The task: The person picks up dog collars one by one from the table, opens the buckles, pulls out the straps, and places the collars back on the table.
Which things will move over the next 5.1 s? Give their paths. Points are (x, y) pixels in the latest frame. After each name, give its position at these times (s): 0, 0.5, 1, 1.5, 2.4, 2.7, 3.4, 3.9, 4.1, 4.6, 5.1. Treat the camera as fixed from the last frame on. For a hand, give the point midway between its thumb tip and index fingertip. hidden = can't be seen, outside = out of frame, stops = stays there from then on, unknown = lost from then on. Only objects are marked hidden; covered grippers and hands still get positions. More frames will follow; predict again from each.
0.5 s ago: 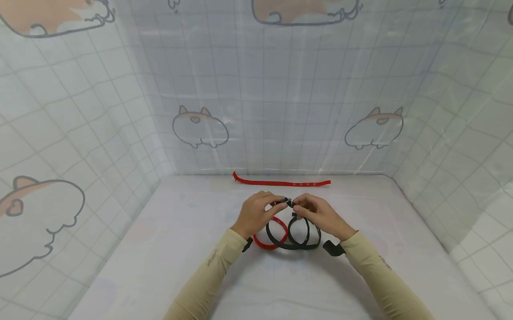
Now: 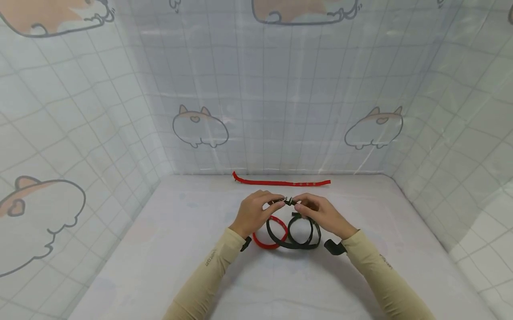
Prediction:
black dog collar: (290, 246) (285, 236) (283, 208) (281, 195) stops
left hand: (277, 204) (265, 193) (250, 182) (241, 175) (235, 175) (228, 185) (226, 184) (235, 187) (247, 202) (254, 220) (258, 213)
right hand: (288, 206) (297, 199) (310, 186) (316, 176) (321, 182) (324, 194) (324, 191) (322, 190) (318, 190) (307, 190) (298, 194)

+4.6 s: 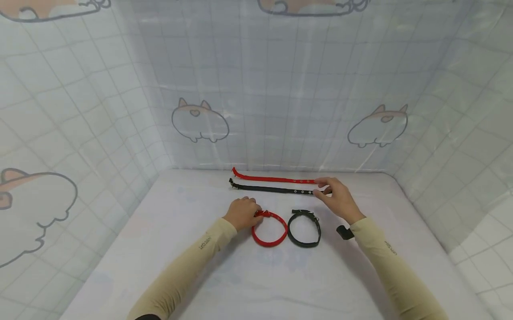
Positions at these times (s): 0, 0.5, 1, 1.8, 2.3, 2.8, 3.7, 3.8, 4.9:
red dog collar: (269, 244) (269, 246) (271, 232) (278, 233) (277, 229) (275, 235) (271, 229) stops
left hand: (254, 218) (258, 211) (268, 205) (276, 213) (276, 212) (277, 214) (273, 211) (273, 211) (279, 216)
right hand: (309, 189) (300, 193) (284, 207) (277, 216) (282, 214) stops

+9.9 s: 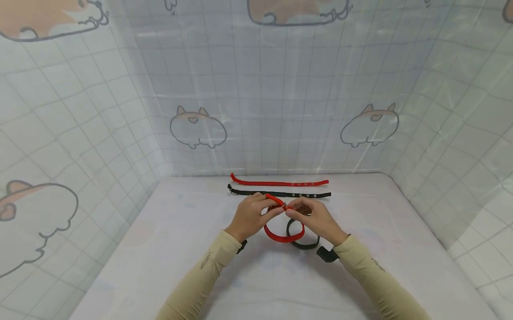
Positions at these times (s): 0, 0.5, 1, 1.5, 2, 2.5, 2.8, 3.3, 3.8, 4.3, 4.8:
red dog collar: (284, 239) (285, 239) (284, 242) (283, 246) (283, 248) (284, 243) (286, 243) (287, 242) (284, 245) (280, 219) (279, 203)
left hand: (274, 211) (273, 211) (273, 212) (273, 212) (272, 210) (274, 208) (275, 206) (274, 206) (269, 205) (257, 192) (242, 181)
right hand: (281, 213) (281, 212) (280, 214) (280, 214) (279, 213) (280, 209) (282, 208) (282, 209) (283, 210) (294, 198) (310, 185)

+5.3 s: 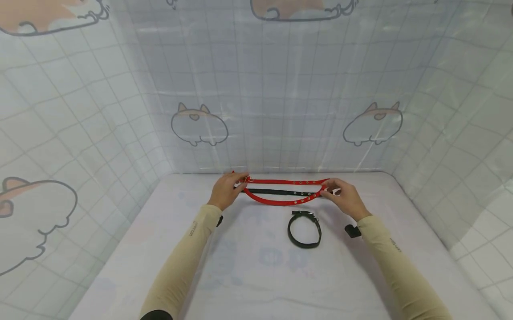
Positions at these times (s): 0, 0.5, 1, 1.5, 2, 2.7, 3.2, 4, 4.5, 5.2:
dark green dog collar: (305, 246) (305, 246) (305, 246) (305, 246) (304, 245) (305, 247) (299, 236) (288, 234) (284, 232) (283, 239)
left hand: (240, 180) (226, 188) (223, 192) (224, 187) (234, 184) (253, 194) (268, 199) (282, 211) (280, 211) (279, 215)
right hand: (316, 191) (325, 198) (327, 203) (312, 196) (300, 217) (299, 212) (293, 205) (283, 212) stops

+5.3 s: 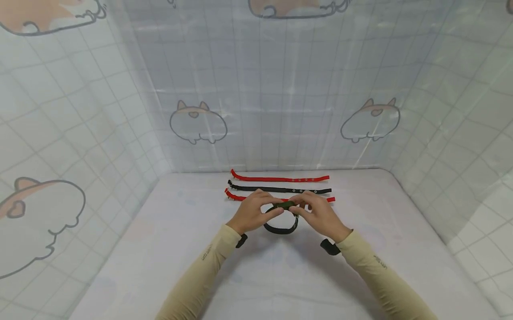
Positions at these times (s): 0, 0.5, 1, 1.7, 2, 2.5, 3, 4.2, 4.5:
right hand: (283, 209) (282, 211) (284, 208) (286, 205) (284, 205) (284, 206) (284, 207) (296, 192) (294, 198)

